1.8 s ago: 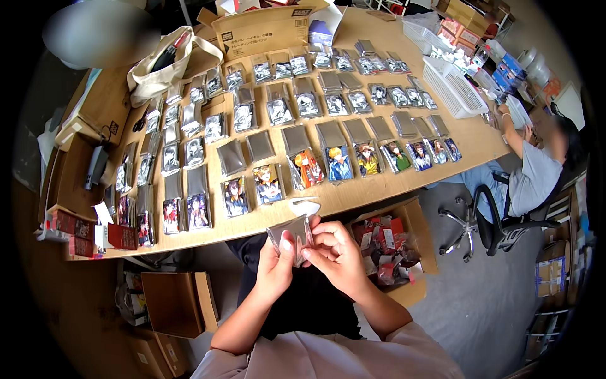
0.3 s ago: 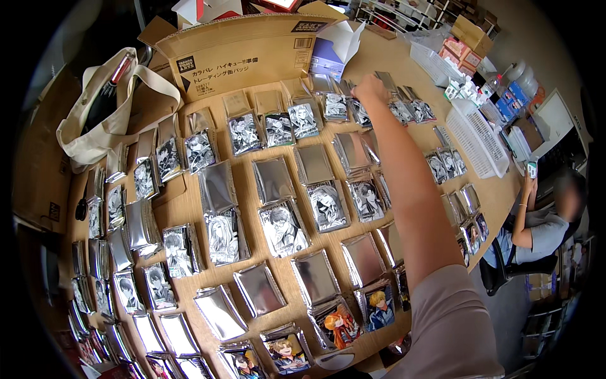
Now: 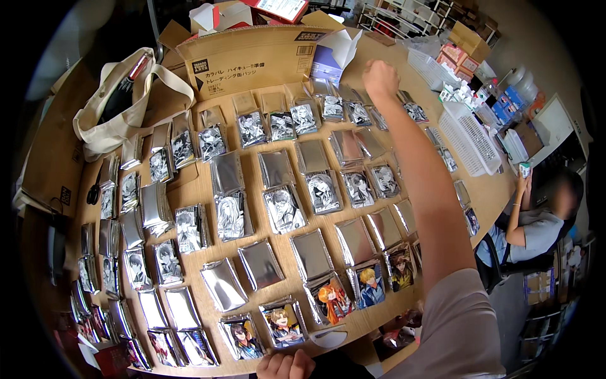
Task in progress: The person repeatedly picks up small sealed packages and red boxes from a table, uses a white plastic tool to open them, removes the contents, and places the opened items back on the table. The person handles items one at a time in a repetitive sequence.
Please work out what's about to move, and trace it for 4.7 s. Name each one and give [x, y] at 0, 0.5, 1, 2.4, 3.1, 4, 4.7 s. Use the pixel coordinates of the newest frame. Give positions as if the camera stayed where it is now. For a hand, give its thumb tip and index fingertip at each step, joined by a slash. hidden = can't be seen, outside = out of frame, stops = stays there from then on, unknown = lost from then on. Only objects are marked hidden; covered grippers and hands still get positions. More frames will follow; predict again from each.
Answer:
white plastic letter opener: [328, 338] [328, 338] [328, 338] [307, 372] [304, 378] outside outside
left hand: [300, 356]/[295, 354] [290, 359]/[291, 363] outside [96, 342]/[93, 341] [96, 344]/[94, 338] outside outside
right hand: [370, 70]/[370, 67] [429, 281]/[427, 278] [328, 338]/[335, 320] [316, 368]/[323, 351] [313, 373]/[319, 358] outside outside

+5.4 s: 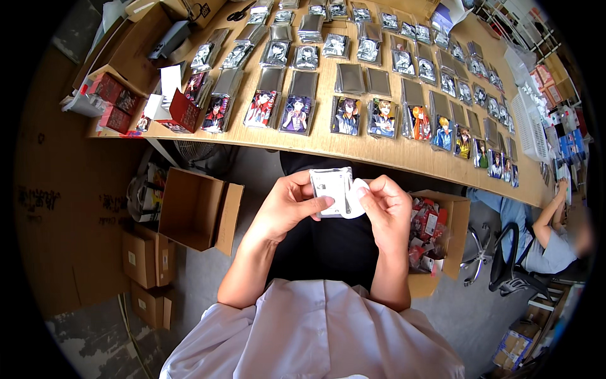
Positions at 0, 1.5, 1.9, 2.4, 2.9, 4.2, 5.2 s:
white plastic letter opener: [353, 199] [333, 218] [346, 207] [393, 154] stops
silver foil packet: [330, 192] [309, 174] [317, 181] [321, 212] [323, 185] [323, 196] [329, 215]
left hand: [331, 198]/[330, 181] [310, 175]/[309, 167] [321, 183]/[309, 170] [324, 211]/[317, 200] [295, 171]/[314, 168] [295, 181]/[315, 184] [304, 218]/[292, 228]
right hand: [361, 187]/[364, 195] [337, 206]/[344, 220] [353, 197]/[355, 209] [408, 147]/[401, 153] [399, 155]/[402, 162] [352, 194]/[354, 188] [368, 206]/[365, 203]

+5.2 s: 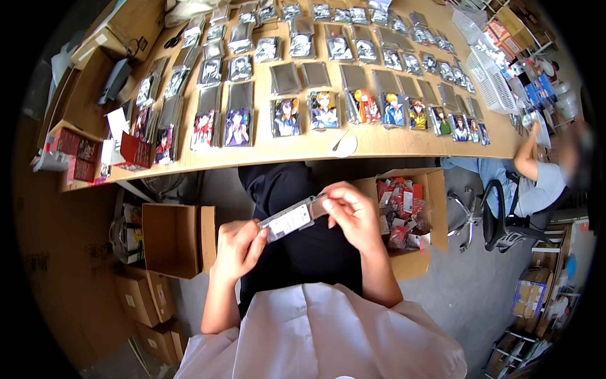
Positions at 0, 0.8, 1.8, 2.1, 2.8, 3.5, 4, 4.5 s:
silver foil packet: [288, 221] [276, 220] [297, 230] [298, 228] [270, 217] [261, 193] [253, 80] [247, 94]
purple character card: [319, 206] [300, 246] hidden hidden [280, 235] hidden hidden hidden
left hand: [265, 228]/[256, 241] [277, 206]/[272, 198] [314, 247]/[320, 215] [314, 242]/[323, 210] [235, 189]/[254, 172] [248, 183]/[268, 187] [203, 189]/[209, 186] [114, 175]/[114, 170]
right hand: [326, 203]/[323, 201] [309, 261]/[314, 252] [318, 215]/[309, 208] [306, 218]/[306, 213] [289, 235]/[289, 228] [273, 205]/[279, 168] [258, 74]/[270, 59] [254, 90]/[259, 69]

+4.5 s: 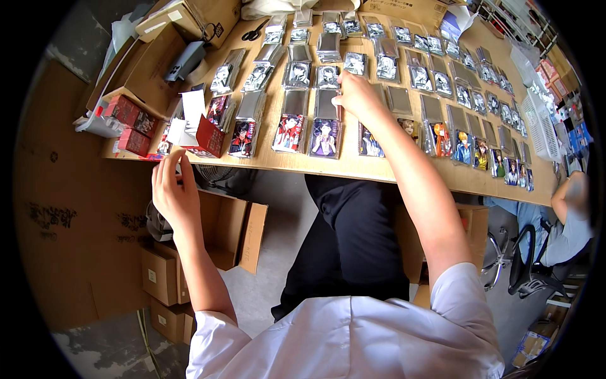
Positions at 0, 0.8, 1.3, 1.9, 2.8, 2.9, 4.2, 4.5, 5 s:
white plastic letter opener: [418, 174] [418, 174] [421, 185] [386, 243] [395, 215] [396, 215] [423, 173] [427, 170] [429, 171]
silver foil packet: hidden hidden [162, 111] [336, 237] [358, 221] [359, 221] [359, 220] [367, 215] [382, 218]
left hand: [182, 156]/[181, 151] [186, 129]/[188, 120] [145, 111]/[143, 109] [338, 219]/[333, 206] [370, 226]/[368, 218] [371, 226]/[369, 219] [370, 219]/[367, 217] [376, 211]/[374, 207] [388, 226]/[385, 221]
right hand: [337, 101]/[343, 81] [435, 182]/[441, 183] [420, 189]/[428, 180] [387, 236]/[388, 240] [398, 212]/[401, 214] [399, 212]/[402, 214] [427, 175]/[421, 179] [430, 173]/[423, 187] [393, 217]/[397, 206]

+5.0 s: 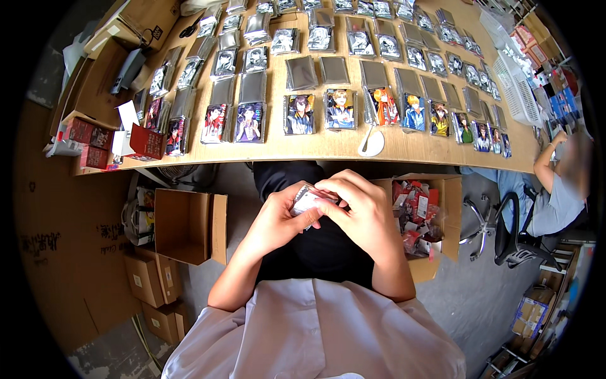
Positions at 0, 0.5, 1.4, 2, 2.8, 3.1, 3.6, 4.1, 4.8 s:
silver foil packet: [312, 201] [314, 201] [306, 218] [308, 194] [303, 207] [306, 202] [289, 183] [279, 184] [286, 175]
black-and-white character card: hidden hidden hidden hidden [304, 237] [306, 230] [295, 225] [286, 226] hidden
left hand: [322, 208]/[320, 203] [301, 207]/[302, 194] [283, 221]/[274, 229] [295, 212]/[277, 183] [303, 201]/[318, 182] [306, 203]/[319, 186] [251, 176]/[268, 147] [254, 157]/[273, 143] [277, 166]/[292, 143]
right hand: [321, 199]/[325, 187] [337, 184]/[337, 180] [333, 205]/[328, 198] [341, 202]/[348, 193] [307, 256]/[308, 250] [311, 246]/[314, 243] [300, 243]/[306, 241] [291, 240]/[297, 236] [298, 207]/[303, 181]

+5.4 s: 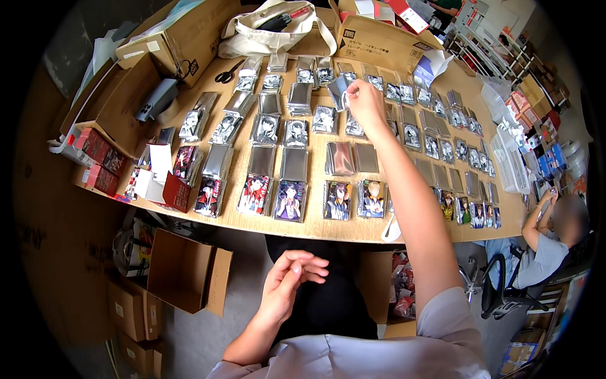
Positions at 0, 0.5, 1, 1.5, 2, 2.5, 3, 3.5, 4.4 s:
white plastic letter opener: [391, 229] [391, 229] [391, 229] [391, 229] [391, 229] [392, 227] [392, 248] [363, 289] [379, 287]
silver foil packet: [340, 92] [331, 98] [328, 101] stops
silver foil packet: hidden hidden hidden hidden hidden hidden [134, 178] [317, 246] [328, 272]
left hand: [296, 263]/[310, 256] [259, 263]/[266, 260] [263, 263]/[268, 260] [182, 237]/[185, 234] [154, 181]/[160, 174] [154, 177]/[155, 171] [116, 171]/[117, 166] [294, 237]/[300, 235] [325, 261]/[325, 247]
right hand: [352, 96]/[350, 95] [334, 102]/[338, 99] [331, 107]/[340, 99] [341, 98]/[350, 100] [402, 244]/[401, 245] [392, 233]/[403, 231] [390, 250]/[396, 240] [364, 282]/[357, 287] [375, 280]/[371, 281]

